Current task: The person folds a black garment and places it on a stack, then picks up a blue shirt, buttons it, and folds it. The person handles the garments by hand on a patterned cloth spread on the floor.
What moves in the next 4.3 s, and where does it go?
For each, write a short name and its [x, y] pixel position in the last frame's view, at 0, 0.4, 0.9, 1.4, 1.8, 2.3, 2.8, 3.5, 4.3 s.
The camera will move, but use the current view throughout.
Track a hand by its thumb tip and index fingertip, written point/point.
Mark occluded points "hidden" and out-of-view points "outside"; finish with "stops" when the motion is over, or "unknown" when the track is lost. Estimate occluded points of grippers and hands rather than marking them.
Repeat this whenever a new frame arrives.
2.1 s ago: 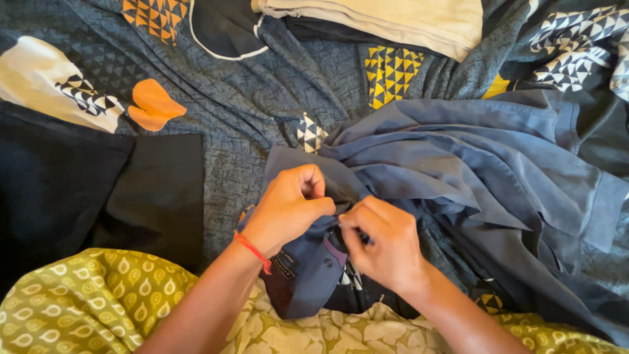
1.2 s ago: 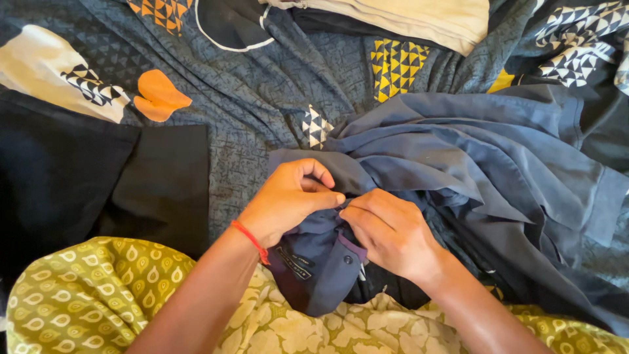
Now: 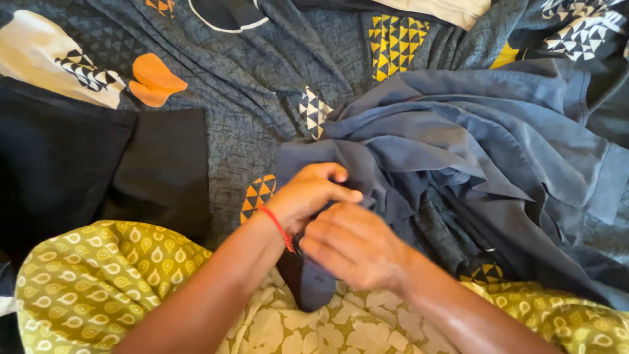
blue button-up shirt: [432, 157] [439, 165] [470, 176] [464, 191] [466, 187] [464, 187] [471, 190] [467, 184] [462, 182]
left hand: [353, 191]/[341, 180] [302, 144]/[299, 142] [347, 193]/[361, 177] [351, 166]/[344, 165] [353, 192]/[368, 168] [353, 172]/[340, 165] [361, 197]/[355, 174] [344, 167]/[345, 175] [348, 174]/[347, 178]
right hand: [321, 246]/[314, 230] [327, 244]/[318, 230] [382, 185]/[388, 182] [350, 201]/[367, 181] [367, 194]/[373, 185] [347, 206]/[364, 199] [371, 198]/[376, 190] [352, 196]/[366, 183] [354, 193]/[371, 185]

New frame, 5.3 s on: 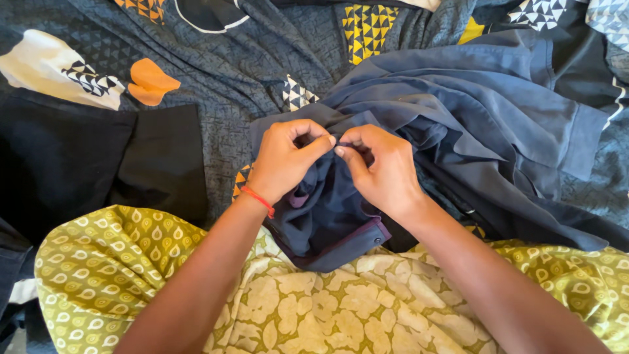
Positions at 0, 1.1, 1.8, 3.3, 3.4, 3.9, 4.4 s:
blue button-up shirt: [423, 133] [415, 135] [415, 131] [412, 130] [409, 128] [391, 121] [389, 106]
left hand: [329, 142]/[327, 148] [333, 154]/[336, 160] [334, 151]/[339, 146] [302, 130]/[310, 114] [287, 125]/[296, 119] [250, 118]/[260, 123] [277, 112]/[284, 90]
right hand: [338, 150]/[345, 141] [344, 177]/[335, 168] [341, 173]/[332, 166] [304, 206]/[301, 198] [305, 220]/[299, 205] [416, 122]/[419, 106] [394, 147]/[417, 76]

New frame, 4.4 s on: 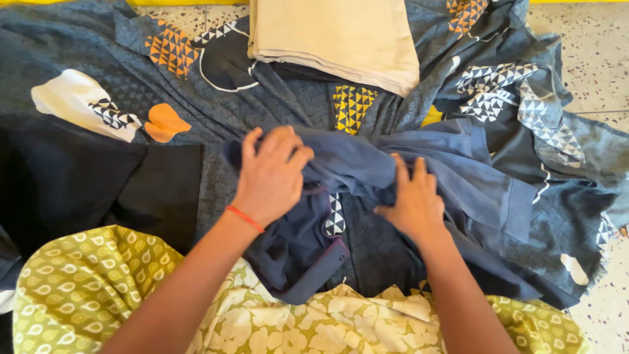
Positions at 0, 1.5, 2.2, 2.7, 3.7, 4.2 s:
blue button-up shirt: [378, 175] [373, 150] [375, 150] [375, 149] [379, 151] [384, 152]
left hand: [291, 169]/[299, 154] [351, 161]/[350, 159] [356, 161]/[357, 166] [356, 161]/[355, 167] [351, 143]/[353, 129] [380, 145]/[375, 144]
right hand: [381, 209]/[401, 155] [356, 177]/[365, 163] [369, 172]/[370, 167] [369, 174]/[371, 170] [397, 154]/[403, 146] [387, 160]/[394, 159]

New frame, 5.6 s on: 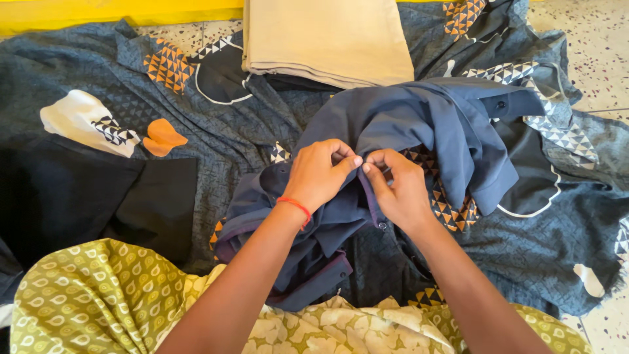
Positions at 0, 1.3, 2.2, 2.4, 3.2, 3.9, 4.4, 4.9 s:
blue button-up shirt: [369, 152] [367, 153] [371, 162] [372, 164] [385, 192] [350, 174] [335, 170] [338, 168]
left hand: [360, 158]/[352, 159] [355, 160]/[359, 162] [329, 136]/[326, 135] [343, 139]/[339, 135] [282, 204]/[257, 172] [230, 127]/[208, 84] [387, 187]/[393, 180] [393, 179]/[395, 174]
right hand: [367, 166]/[370, 163] [368, 170]/[371, 169] [371, 218]/[375, 208] [382, 181]/[397, 151] [467, 160]/[492, 128] [480, 140]/[509, 113] [415, 186]/[412, 184] [418, 179]/[419, 176]

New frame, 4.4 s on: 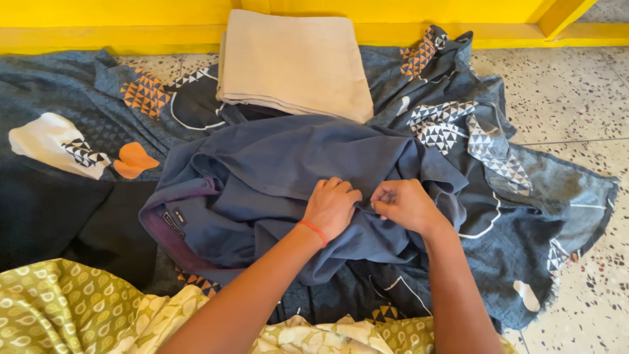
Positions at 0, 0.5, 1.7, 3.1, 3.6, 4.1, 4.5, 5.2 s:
blue button-up shirt: [305, 192] [307, 189] [313, 191] [314, 196] [317, 195] [320, 196] stops
left hand: [352, 207]/[358, 200] [357, 199]/[359, 194] [358, 186]/[354, 191] [351, 180]/[352, 185] [359, 182]/[355, 181] [398, 182]/[392, 181] [385, 177]/[382, 175] [373, 175]/[372, 177]
right hand: [377, 206]/[375, 203] [379, 199]/[380, 196] [365, 202]/[371, 199] [363, 204]/[365, 202] [390, 195]/[406, 195] [397, 190]/[400, 186] [390, 191]/[390, 186] [384, 195]/[389, 194]

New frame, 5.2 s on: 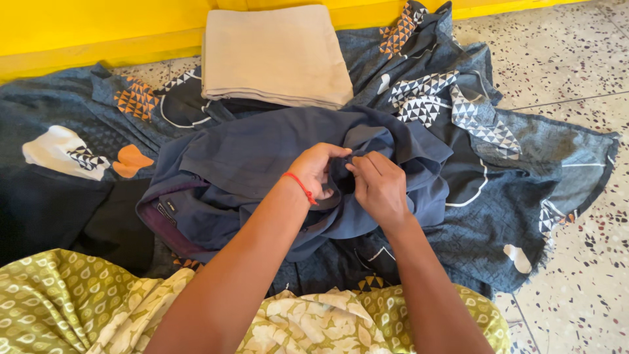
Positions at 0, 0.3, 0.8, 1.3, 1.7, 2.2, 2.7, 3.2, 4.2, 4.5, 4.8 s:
blue button-up shirt: [293, 177] [288, 172] [292, 188] [289, 190] [305, 199] [293, 186] [276, 207] [290, 142] [265, 206] [273, 200] [273, 205]
left hand: [344, 153]/[344, 154] [330, 151]/[333, 148] [353, 200]/[354, 167] [251, 196]/[231, 160] [222, 180]/[209, 128] [166, 152]/[154, 138] [155, 182]/[148, 179] [138, 53]/[176, 51] [150, 245]/[152, 232] [193, 255]/[187, 211] [198, 260]/[184, 206]
right hand: [345, 168]/[348, 165] [306, 198]/[319, 201] [433, 147]/[434, 142] [363, 177]/[360, 165] [412, 182]/[427, 150] [428, 151]/[441, 141] [353, 234]/[364, 194] [425, 66]/[422, 63] [386, 236]/[378, 210] [237, 266]/[242, 225] [309, 265]/[332, 215]

